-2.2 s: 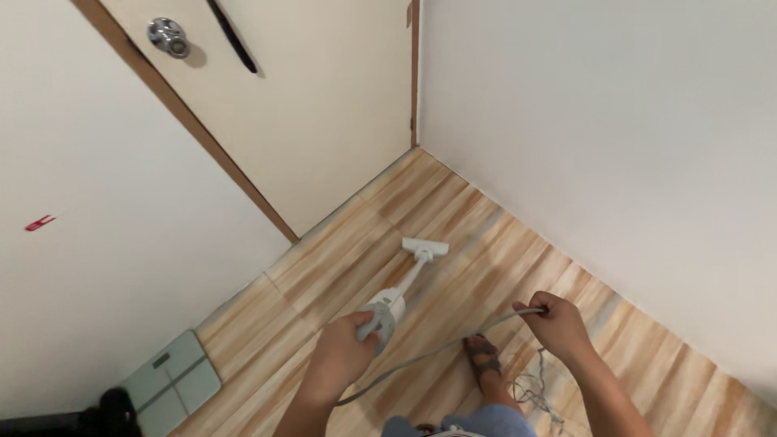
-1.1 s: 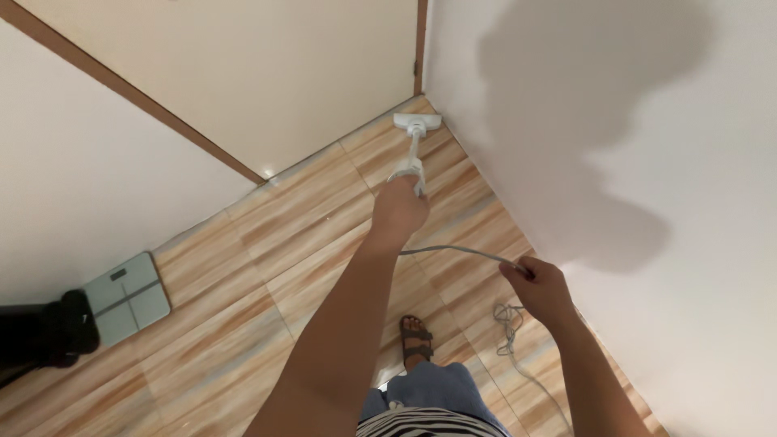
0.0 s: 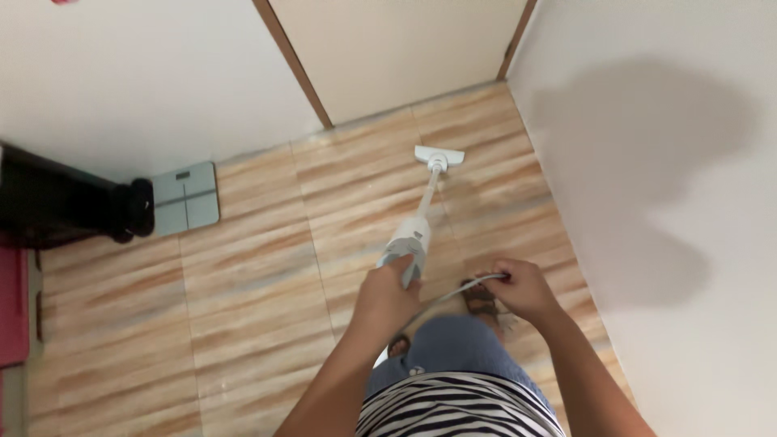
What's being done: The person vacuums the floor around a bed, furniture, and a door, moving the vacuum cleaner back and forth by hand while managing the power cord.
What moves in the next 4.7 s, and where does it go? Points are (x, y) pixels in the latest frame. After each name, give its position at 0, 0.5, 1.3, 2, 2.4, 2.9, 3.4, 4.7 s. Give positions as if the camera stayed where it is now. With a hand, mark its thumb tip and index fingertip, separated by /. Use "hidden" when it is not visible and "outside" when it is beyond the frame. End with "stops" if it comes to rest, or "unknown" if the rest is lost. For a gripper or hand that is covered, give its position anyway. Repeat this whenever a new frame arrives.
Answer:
white stick vacuum cleaner: (414, 232) (476, 183) (531, 236) (541, 205) (511, 215) (461, 333) (378, 417) outside
white power cord: (469, 285) (542, 244) (561, 287) (608, 249) (584, 269) (548, 310) (499, 322) outside
left hand: (418, 280)/(409, 255) (495, 215)/(476, 196) (548, 277)/(522, 258) (568, 232)/(562, 220) (514, 239)/(511, 228) (449, 390)/(443, 371) outside outside
right hand: (484, 277)/(496, 285) (570, 244)/(589, 254) (578, 285)/(592, 282) (623, 236)/(644, 239) (612, 260)/(630, 258) (591, 247)/(606, 244) (552, 290)/(572, 287) (452, 381)/(481, 390)

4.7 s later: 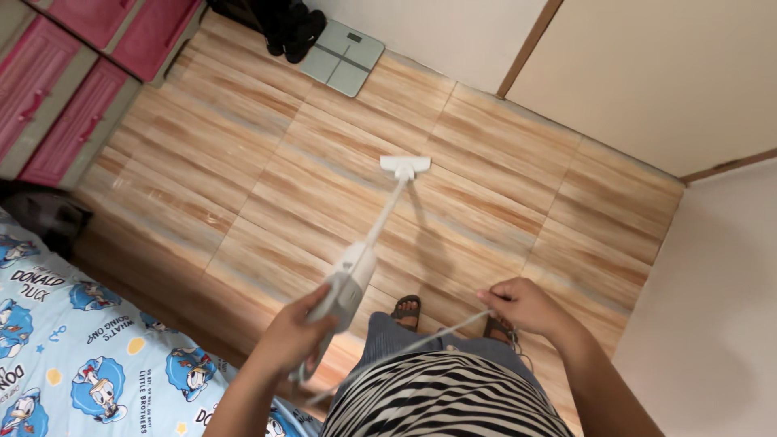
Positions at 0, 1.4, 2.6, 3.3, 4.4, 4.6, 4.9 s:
white stick vacuum cleaner: (357, 263) (364, 226) (367, 193) (371, 303) (407, 219) (424, 203) (420, 228)
white power cord: (443, 333) (470, 306) (487, 304) (504, 370) (499, 311) (501, 308) (500, 344)
left hand: (333, 321)/(328, 286) (347, 277)/(343, 252) (350, 237)/(346, 204) (336, 376)/(339, 327) (378, 256)/(392, 220) (404, 240)/(409, 206) (399, 270)/(409, 240)
right hand: (479, 294)/(496, 317) (505, 309)/(522, 321) (554, 309)/(569, 315) (547, 361)/(551, 354) (560, 349)/(566, 358) (556, 348)/(561, 358) (568, 364)/(577, 368)

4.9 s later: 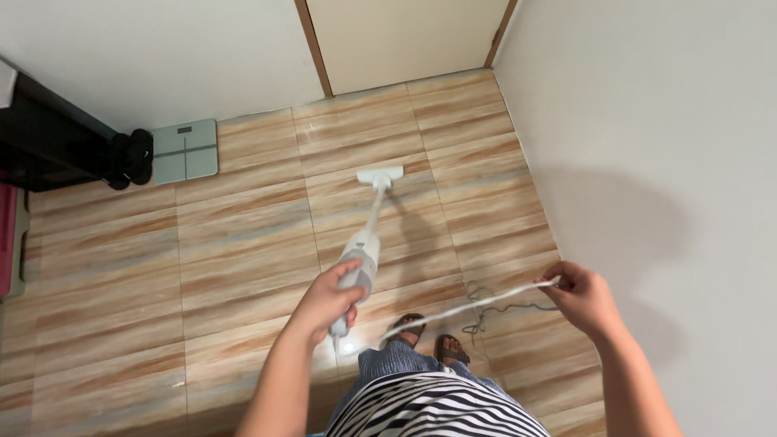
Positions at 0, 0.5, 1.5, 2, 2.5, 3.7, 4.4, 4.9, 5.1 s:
white stick vacuum cleaner: (363, 248) (397, 291) (575, 298) (542, 278) (540, 268) (544, 267) (535, 245) (519, 257) (528, 289)
white power cord: (483, 302) (502, 331) (606, 379) (568, 389) (562, 383) outside (551, 434) outside outside
left hand: (364, 292)/(360, 263) (396, 372)/(411, 355) (551, 353)/(563, 352) (494, 324)/(505, 326) (496, 291)/(505, 274) (487, 261)/(506, 253) (474, 251)/(503, 241) (450, 222)/(475, 245) (452, 253)/(461, 280)
right hand: (539, 284)/(548, 284) (554, 294)/(564, 296) (677, 398)/(677, 403) (621, 405)/(622, 406) (619, 413)/(616, 416) outside outside outside outside

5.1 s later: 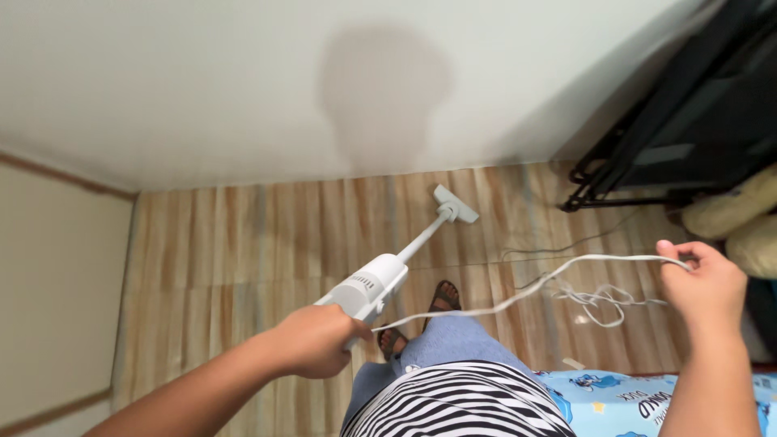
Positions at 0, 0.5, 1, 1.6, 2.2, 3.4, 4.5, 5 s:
white stick vacuum cleaner: (380, 276) (496, 248) (558, 208) (561, 159) (557, 141) (619, 232) (756, 235) (754, 252)
white power cord: (559, 272) (627, 280) (653, 287) (646, 260) (650, 258) (736, 339) (764, 355) (773, 360)
left hand: (337, 353)/(366, 342) (442, 314)/(462, 317) (496, 252)/(496, 252) (504, 189)/(503, 192) (497, 155)/(498, 162) (563, 256)/(584, 251) (749, 273)/(745, 276) (714, 279)/(724, 278)
right hand: (660, 245)/(671, 260) (718, 297)/(721, 292) (728, 328)/(728, 334) (697, 305)/(695, 310) (706, 309)/(705, 316) outside outside outside

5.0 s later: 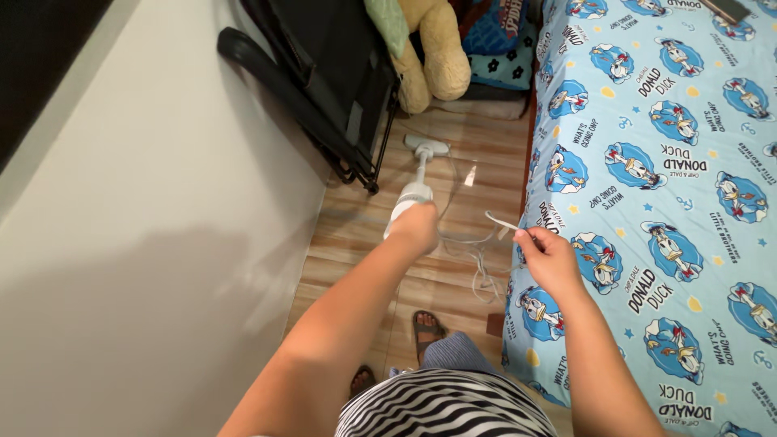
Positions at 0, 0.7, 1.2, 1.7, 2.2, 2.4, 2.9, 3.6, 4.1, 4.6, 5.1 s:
white stick vacuum cleaner: (415, 195) (395, 237) (425, 178) (395, 229) (392, 224) (415, 196) (442, 165) (461, 182) (439, 234) (438, 194) (438, 146)
white power cord: (493, 231) (474, 234) (492, 238) (516, 238) (567, 267) (562, 259) (570, 226) (558, 238) (558, 253) (556, 236) (560, 227)
left hand: (426, 232)/(428, 220) (391, 279)/(394, 262) (431, 215)/(432, 201) (383, 286)/(387, 255) (376, 278)/(385, 250) (410, 241)/(414, 220) (440, 204)/(440, 186) (476, 223)/(475, 211) (458, 288)/(452, 268) (456, 229)/(453, 219) (443, 181)/(441, 172)
right hand: (517, 234)/(519, 243) (518, 235)/(517, 243) (526, 239)/(526, 247) (568, 242)/(571, 250) (716, 275)/(721, 273) (721, 295)/(723, 291) (664, 273)/(676, 266) (632, 271)/(633, 267) (638, 273)/(642, 265) (634, 266)/(636, 257) (645, 272)/(644, 262)

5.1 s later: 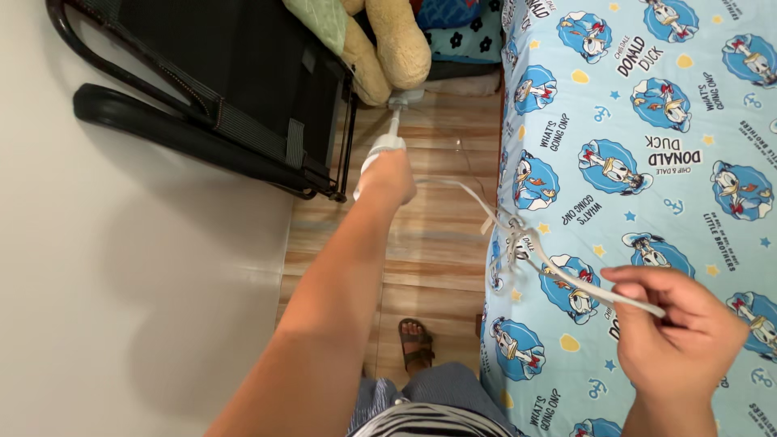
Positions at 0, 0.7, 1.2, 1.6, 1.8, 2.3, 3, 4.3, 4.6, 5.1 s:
white stick vacuum cleaner: (388, 146) (382, 254) (409, 203) (422, 158) (423, 137) (374, 230) (436, 162) (446, 184) (469, 180) (395, 224)
white power cord: (522, 235) (511, 301) (510, 286) (504, 282) (504, 282) (467, 310) (492, 262) (490, 301) (501, 305) (468, 311)
left hand: (400, 185)/(398, 173) (375, 339)/(382, 296) (408, 259)/(416, 243) (422, 206)/(425, 195) (421, 185)/(425, 175) (347, 304)/(367, 267) (423, 213)/(431, 208) (434, 232)/(441, 231) (472, 232)/(478, 232) (364, 300)/(384, 268)
right hand: (622, 284)/(621, 272) (604, 297)/(606, 279) (607, 316)/(609, 301) (614, 353)/(617, 337) (601, 346)/(603, 331) (565, 331)/(567, 315) (584, 353)/(585, 341) (581, 390)/(578, 376) (589, 395)/(585, 384) (555, 355)/(555, 342)

